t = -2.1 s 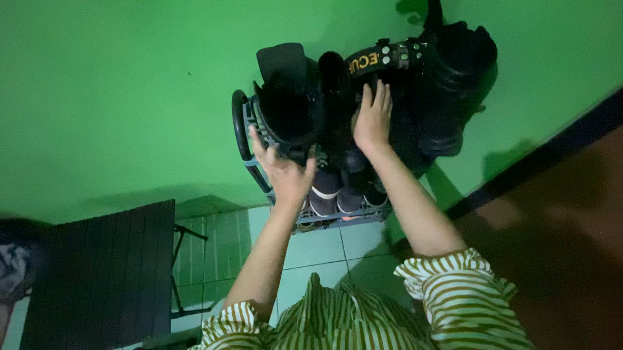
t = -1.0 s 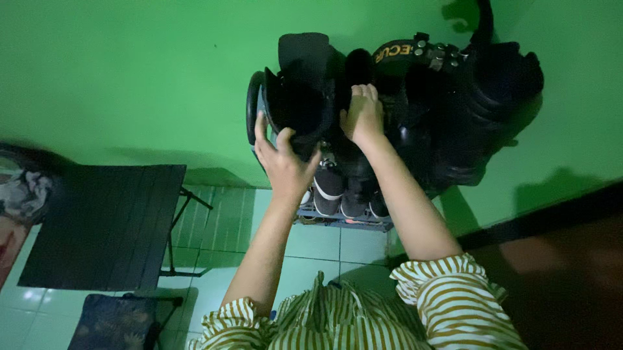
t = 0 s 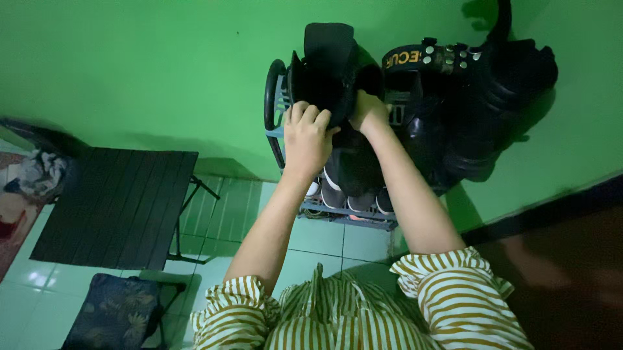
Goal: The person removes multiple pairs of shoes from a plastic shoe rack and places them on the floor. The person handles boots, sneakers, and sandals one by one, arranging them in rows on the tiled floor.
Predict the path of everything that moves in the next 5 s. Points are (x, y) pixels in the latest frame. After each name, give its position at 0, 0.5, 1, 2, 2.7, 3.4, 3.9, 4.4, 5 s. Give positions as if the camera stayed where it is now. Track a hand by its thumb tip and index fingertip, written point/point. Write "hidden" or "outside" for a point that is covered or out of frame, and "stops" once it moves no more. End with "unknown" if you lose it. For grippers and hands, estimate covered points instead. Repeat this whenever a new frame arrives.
black high-top boot: (324, 83) (298, 115) (294, 136) (280, 222) (272, 288) (292, 297) stops
black low-cut shoe: (361, 131) (354, 164) (347, 177) (322, 257) (321, 281) (319, 301) (318, 299) (314, 297) (312, 294)
left hand: (337, 130)/(329, 115) (315, 156)/(307, 145) (303, 174)/(303, 168) (298, 252)/(295, 241) (279, 301)/(278, 295) (301, 312)/(296, 306) (304, 304)/(283, 301) (304, 309)/(289, 299) (296, 310)/(281, 309)
right hand: (349, 110)/(356, 101) (340, 137)/(344, 135) (329, 149)/(334, 152) (313, 242)/(317, 239) (320, 286)/(319, 285) (324, 312)/(332, 298) (322, 311)/(328, 298) (324, 308)/(322, 293) (319, 308)/(321, 297)

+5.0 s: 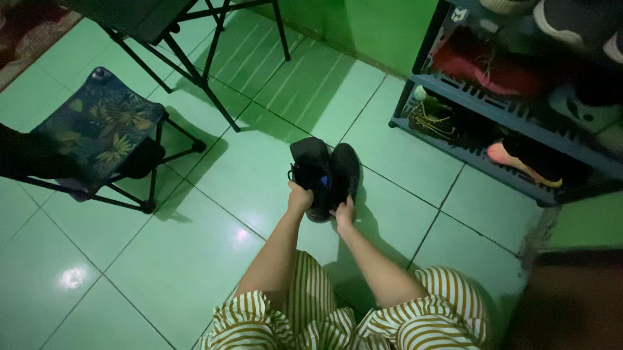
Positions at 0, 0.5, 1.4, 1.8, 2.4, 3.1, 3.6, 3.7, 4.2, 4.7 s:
black high-top boot: (311, 175) (305, 174) (301, 176) (299, 176) (277, 184) (256, 192) (259, 196) (264, 192) (264, 186) (326, 118)
black low-cut shoe: (344, 177) (341, 175) (335, 173) (334, 171) (309, 170) (281, 176) (286, 183) (291, 180) (297, 178) (311, 114)
left hand: (309, 188)/(290, 179) (298, 189)/(280, 179) (297, 188)/(273, 177) (294, 191)/(274, 178) (271, 200)/(252, 191) (259, 208)/(236, 212) (256, 210)/(239, 207) (257, 207)/(241, 201) (272, 191)/(251, 170) (290, 184)/(278, 154)
right hand: (342, 200)/(348, 187) (341, 195)/(343, 182) (332, 191)/(348, 186) (334, 187)/(346, 181) (322, 189)/(321, 177) (302, 194)/(303, 189) (306, 209)/(310, 203) (306, 207)/(312, 199) (305, 199)/(315, 186) (314, 178)/(305, 152)

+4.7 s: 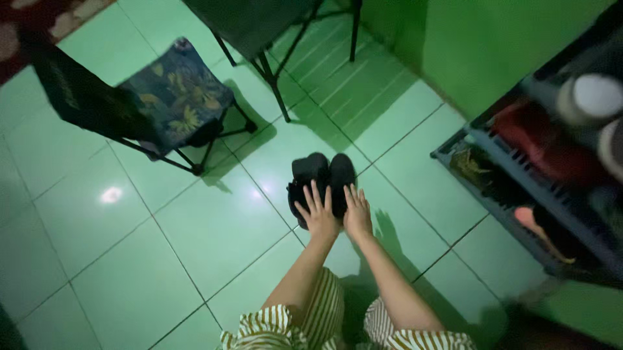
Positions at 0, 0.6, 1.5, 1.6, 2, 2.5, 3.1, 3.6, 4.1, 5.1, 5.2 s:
left hand: (329, 211)/(326, 185) (368, 208)/(361, 157) outside outside unknown
right hand: (350, 209)/(347, 187) (406, 209)/(435, 154) outside outside unknown

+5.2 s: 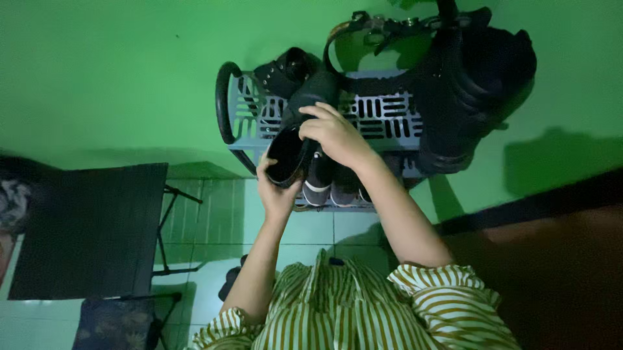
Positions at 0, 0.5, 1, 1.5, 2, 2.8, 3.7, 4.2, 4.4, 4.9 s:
black low-cut shoe: (301, 128) (303, 129) (304, 131) (296, 134) (303, 133) (264, 149) hidden hidden hidden (269, 196)
black high-top boot: (472, 95) (464, 90) (447, 121) (437, 123) (395, 94) (321, 104) (252, 122) (262, 129) (262, 128) (267, 132)
black SECURITY belt: (387, 41) (387, 41) (387, 41) (387, 41) (387, 41) (387, 41) (387, 41) (387, 41) (387, 41) (366, 94)
left hand: (301, 175)/(274, 161) (303, 181)/(289, 180) (316, 165)/(304, 168) (303, 161)/(296, 172) (319, 168)/(313, 169) (264, 170)/(258, 181) (252, 172)/(255, 167) (268, 175)/(247, 169) (264, 174)/(240, 173) (250, 168)/(221, 171)
right hand: (318, 136)/(306, 134) (444, 101)/(486, 85) (443, 117)/(475, 114) (448, 110)/(475, 111) (407, 93)/(435, 104) (375, 94)/(411, 97) (238, 175)/(246, 149) (315, 125)/(313, 108) (337, 116)/(333, 112) (332, 124)/(333, 113)

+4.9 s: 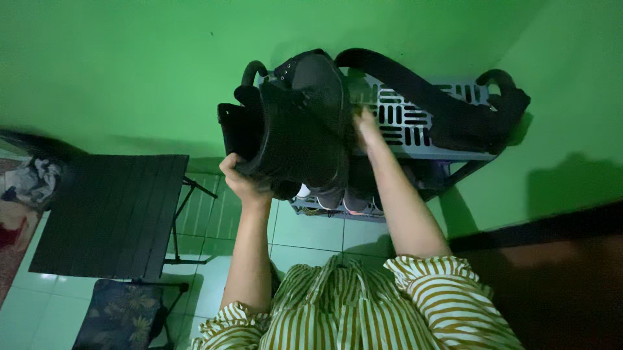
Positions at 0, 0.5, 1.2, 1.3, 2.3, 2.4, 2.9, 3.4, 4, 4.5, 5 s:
black low-cut shoe: (284, 187) (284, 187) (262, 125) (259, 124) (258, 123) (258, 122) (263, 120) (263, 121) (278, 125) (271, 134) (290, 140)
black high-top boot: (294, 124) (296, 125) (315, 121) (313, 120) (312, 123) (312, 122) (317, 120) (317, 122) (335, 120) (334, 140) (360, 148)
black SECURITY belt: (414, 92) (418, 90) (406, 99) (401, 104) (435, 84) (435, 84) (443, 83) (449, 70) (455, 89) stops
left hand: (268, 157)/(238, 160) (261, 156)/(241, 158) (302, 168)/(297, 162) (298, 168)/(298, 162) (297, 170)/(290, 165) (296, 169)/(290, 164) (295, 168)/(292, 163) (303, 171)/(295, 167) (310, 172)/(303, 161) (302, 187)/(282, 180) (287, 175)/(283, 174)
right hand: (354, 114)/(355, 101) (378, 104)/(379, 93) (399, 99)/(414, 69) (396, 101)/(410, 69) (433, 96)/(442, 58) (428, 99)/(445, 54) (411, 141)/(444, 110) (449, 119)/(468, 82) (301, 185)/(318, 152) (325, 197)/(338, 192) (356, 184)/(365, 187)

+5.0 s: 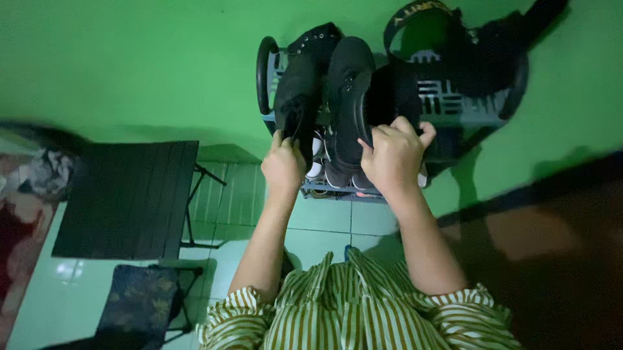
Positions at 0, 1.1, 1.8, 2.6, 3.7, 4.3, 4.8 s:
black low-cut shoe: (297, 107) (321, 240) outside (322, 270) (312, 276) (303, 244) (302, 246)
black high-top boot: (365, 105) (392, 247) outside (356, 259) (340, 265) (324, 231) (321, 231)
left hand: (295, 141)/(291, 141) (318, 261)/(311, 260) outside (322, 279)/(320, 284) (313, 281)/(312, 287) (304, 250)/(303, 253) (320, 275)/(307, 258)
right hand: (363, 140)/(371, 143) (393, 289)/(404, 296) outside (358, 284)/(365, 286) (341, 282)/(347, 284) (328, 249)/(329, 249) (320, 258)/(320, 245)

